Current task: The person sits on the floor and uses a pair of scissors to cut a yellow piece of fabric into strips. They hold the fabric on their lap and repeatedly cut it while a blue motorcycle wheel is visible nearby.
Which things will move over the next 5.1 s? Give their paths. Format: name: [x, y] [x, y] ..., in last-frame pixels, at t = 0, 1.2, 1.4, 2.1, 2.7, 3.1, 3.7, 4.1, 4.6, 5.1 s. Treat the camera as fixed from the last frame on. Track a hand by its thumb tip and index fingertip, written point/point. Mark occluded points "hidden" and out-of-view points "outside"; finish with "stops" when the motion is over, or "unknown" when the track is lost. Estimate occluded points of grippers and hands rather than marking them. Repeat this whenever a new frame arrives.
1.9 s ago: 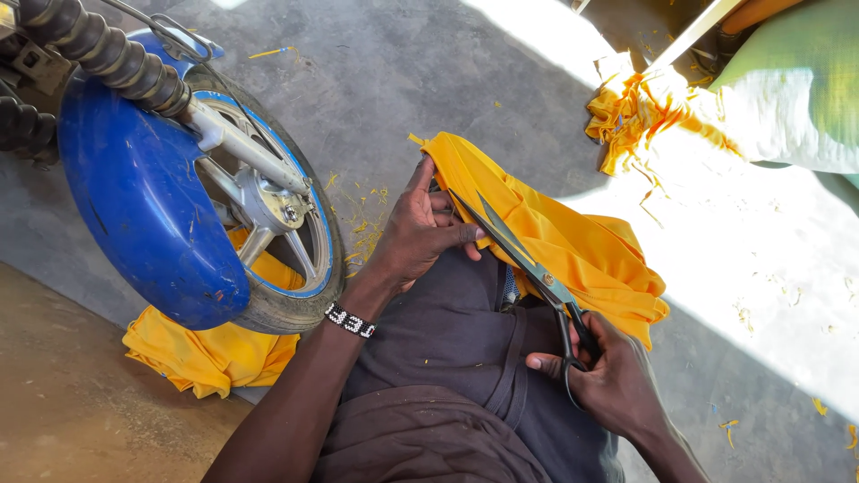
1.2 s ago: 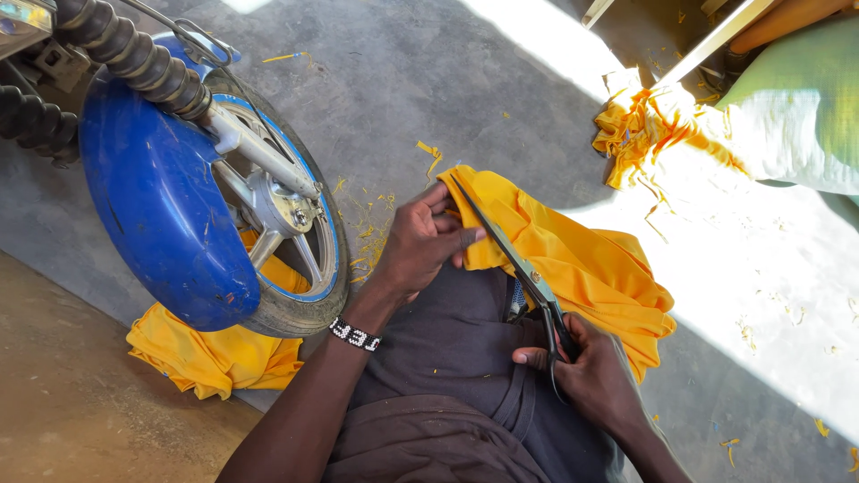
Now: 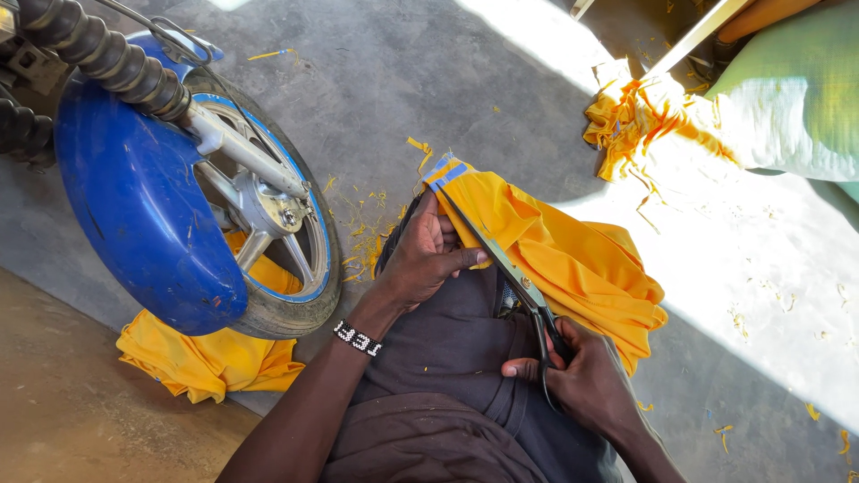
large black-handled scissors: [523, 286] [530, 287] [533, 283] [549, 299] [548, 286] [544, 284] [552, 289] [550, 293] [549, 289] [546, 283]
yellow fabric with blue stripes: [557, 252] [565, 258] [564, 255] [566, 259] [567, 252] [564, 253] [570, 260] stops
left hand: [489, 254]/[470, 194] [489, 244]/[483, 204] [496, 251]/[480, 212] [497, 248]/[488, 205] [502, 255]/[487, 215] [504, 256]/[487, 216] [512, 253]/[502, 221] [513, 256]/[499, 222] [523, 266]/[506, 232] [526, 267]/[508, 234]
right hand: [504, 364]/[549, 355] [509, 364]/[568, 359] [511, 359]/[570, 354] [531, 379]/[590, 374] [534, 363]/[558, 311] [531, 355]/[574, 347] [533, 372]/[579, 354] [537, 372]/[580, 361] [534, 368]/[577, 357] [531, 360]/[574, 354]

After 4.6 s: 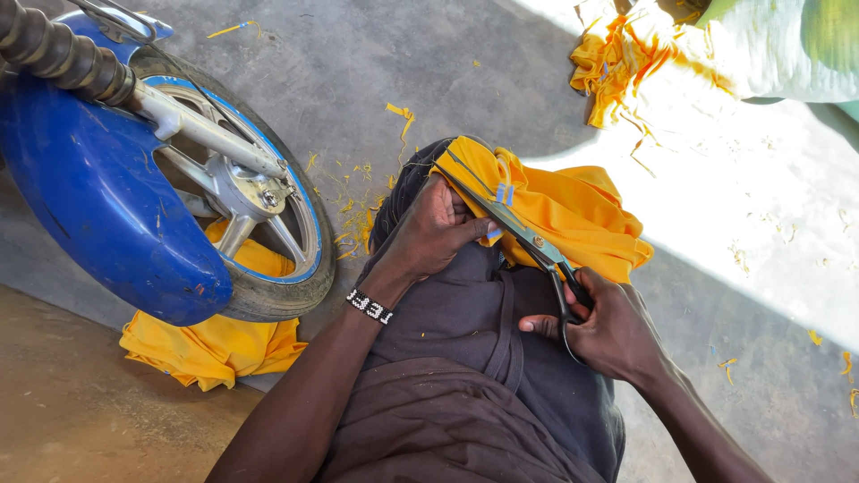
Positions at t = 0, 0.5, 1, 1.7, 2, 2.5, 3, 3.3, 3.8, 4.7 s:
large black-handled scissors: [534, 241] [530, 236] [531, 235] [549, 220] [550, 221] [575, 198] [602, 169] [586, 143] [572, 86] [575, 147]
yellow fabric with blue stripes: [554, 211] [551, 211] [552, 212] [551, 210] [535, 207] [535, 207] [521, 200] [520, 192] [529, 198] [545, 205]
small yellow and blue fabric scrap: hidden hidden hidden [450, 157] [282, 97] [255, 113] [285, 137] stops
left hand: [503, 220]/[483, 186] [505, 221]/[485, 189] [492, 213]/[473, 189] [448, 160]/[451, 153] [279, 99]/[275, 99] [362, 175]/[313, 89] [398, 130]/[404, 136] [435, 136]/[440, 146] [438, 159]/[443, 175] [490, 235]/[496, 220]
right hand: [524, 323]/[568, 308] [521, 315]/[565, 305] [530, 305]/[569, 301] [532, 284]/[564, 290] [527, 276]/[561, 285] [549, 270]/[578, 270] [577, 238]/[607, 238] [533, 222]/[571, 216] [516, 181]/[534, 190] [544, 215]/[562, 230]

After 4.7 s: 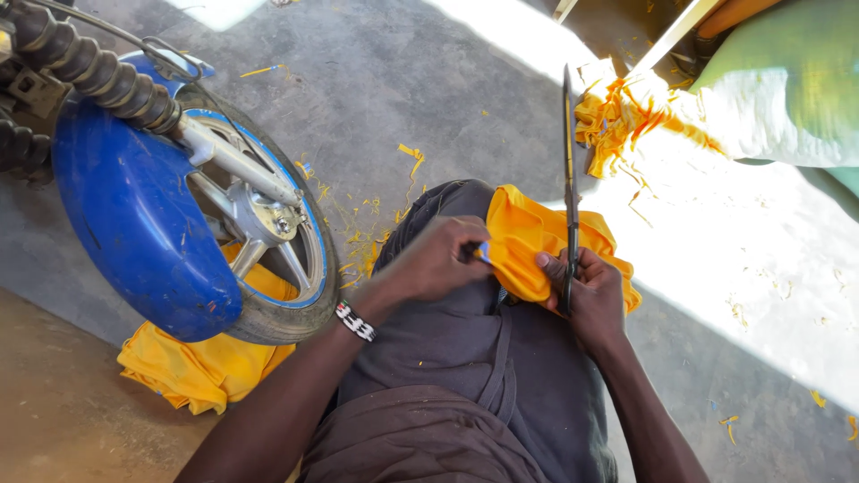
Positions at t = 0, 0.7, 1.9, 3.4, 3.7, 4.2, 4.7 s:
large black-handled scissors: [570, 195] [571, 184] [654, 190] [658, 199] [709, 220] [751, 277] [718, 286]
yellow fabric with blue stripes: [544, 246] [557, 253] [574, 258] [570, 263] [582, 270] [610, 275] [611, 277]
left hand: [491, 271]/[497, 256] [502, 247]/[505, 228] [571, 295]/[574, 258] [494, 190]/[499, 197] [417, 139]/[424, 146] [531, 205]/[531, 186] [538, 220]/[542, 223]
right hand: [541, 254]/[558, 270] [531, 251]/[550, 258] [594, 259]/[601, 264] [605, 264]/[615, 269] [655, 286]/[661, 290] [700, 330]/[701, 330] [678, 341]/[679, 338]

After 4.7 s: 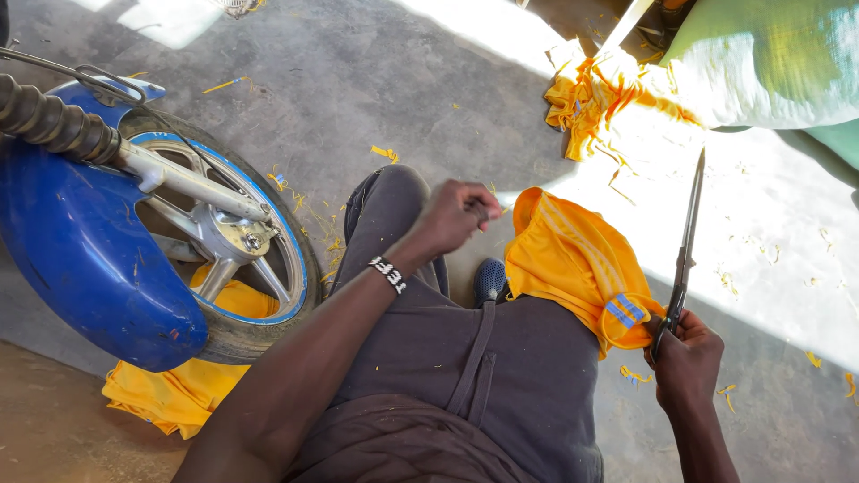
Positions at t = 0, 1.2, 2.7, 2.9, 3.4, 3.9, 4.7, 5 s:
large black-handled scissors: [683, 263] [590, 199] [567, 282] [570, 267] [551, 227] [606, 205] [516, 184] [513, 185]
yellow fabric with blue stripes: [573, 264] [547, 258] [547, 258] [547, 258] [547, 258] [558, 257] [475, 239] [487, 242]
left hand: [497, 213]/[501, 216] [477, 212]/[486, 216] [445, 179]/[446, 184] [420, 172]/[422, 168] [361, 114]/[356, 87] [522, 236]/[532, 230] [480, 238]/[473, 214] [461, 218]/[462, 215]
right hand: [649, 322]/[650, 318] [565, 251]/[576, 251] [607, 347]/[631, 334] [603, 325]/[625, 320] [543, 294]/[576, 285] [576, 257]/[593, 270] [489, 231]/[504, 245] [485, 239]/[505, 250]

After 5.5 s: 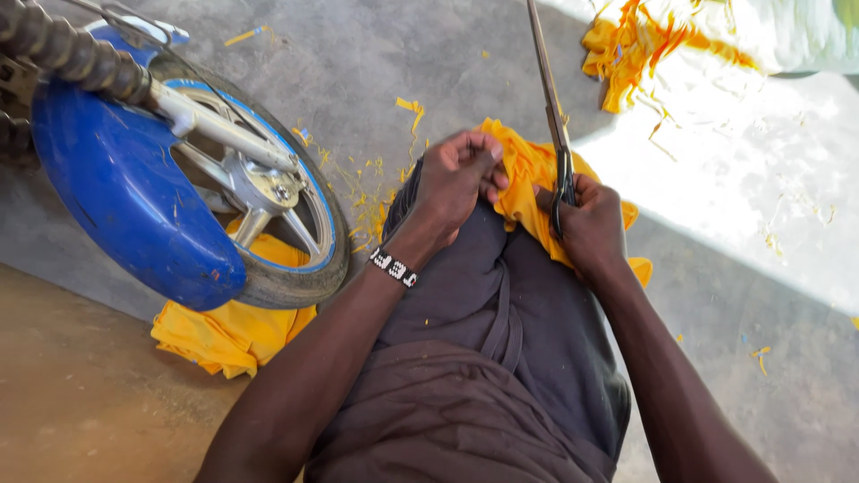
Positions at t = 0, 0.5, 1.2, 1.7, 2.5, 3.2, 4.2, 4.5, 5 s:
large black-handled scissors: [557, 127] [576, 149] [633, 214] [606, 202] [594, 83] [593, 92] [593, 131] [643, 232] [621, 238]
yellow fabric with blue stripes: [540, 185] [548, 202] [570, 225] [563, 212] [542, 184] [553, 198] [561, 205] [583, 225] [587, 225]
left hand: [498, 147]/[502, 153] [511, 141]/[516, 146] [515, 146]/[517, 147] [489, 145]/[495, 146] [520, 153]/[541, 120] [528, 164]/[533, 151] [516, 150]/[516, 150] [522, 152]/[525, 157] [522, 156]/[522, 159]
right hand: [529, 188]/[548, 201] [561, 224]/[596, 221] [647, 291]/[707, 275] [647, 265]/[677, 268] [540, 157]/[563, 160] [545, 165]/[568, 161] [573, 212]/[606, 207] [630, 302]/[687, 309] [647, 300]/[676, 311]

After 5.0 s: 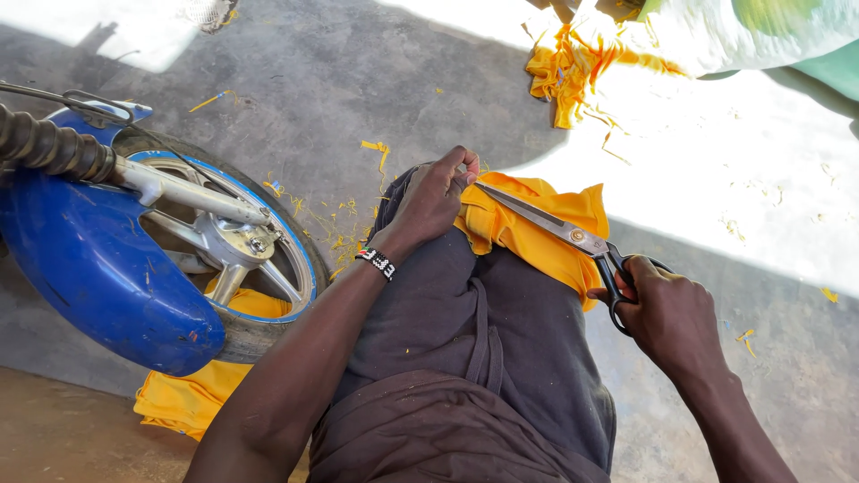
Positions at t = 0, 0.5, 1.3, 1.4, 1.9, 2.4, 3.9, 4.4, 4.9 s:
large black-handled scissors: [576, 236] [570, 228] [553, 185] [543, 167] [559, 96] [684, 57] [518, 211] [486, 209] [470, 255]
yellow fabric with blue stripes: [537, 228] [528, 223] [502, 209] [502, 209] [495, 189] [540, 177] [483, 191] stops
left hand: [470, 175]/[470, 177] [462, 167]/[464, 171] [369, 130]/[372, 127] [324, 126]/[339, 138] [453, 178]/[436, 179] [456, 178]/[462, 175] [374, 166]/[384, 170] [328, 153]/[337, 155] [315, 151]/[319, 160]
right hand: [609, 290]/[637, 296] [591, 288]/[628, 284] [542, 257]/[580, 255] [520, 246]/[554, 238] [516, 176]/[541, 182] [609, 141]/[640, 151] [553, 269]/[566, 248] [502, 278]/[529, 264] [502, 299]/[534, 312]

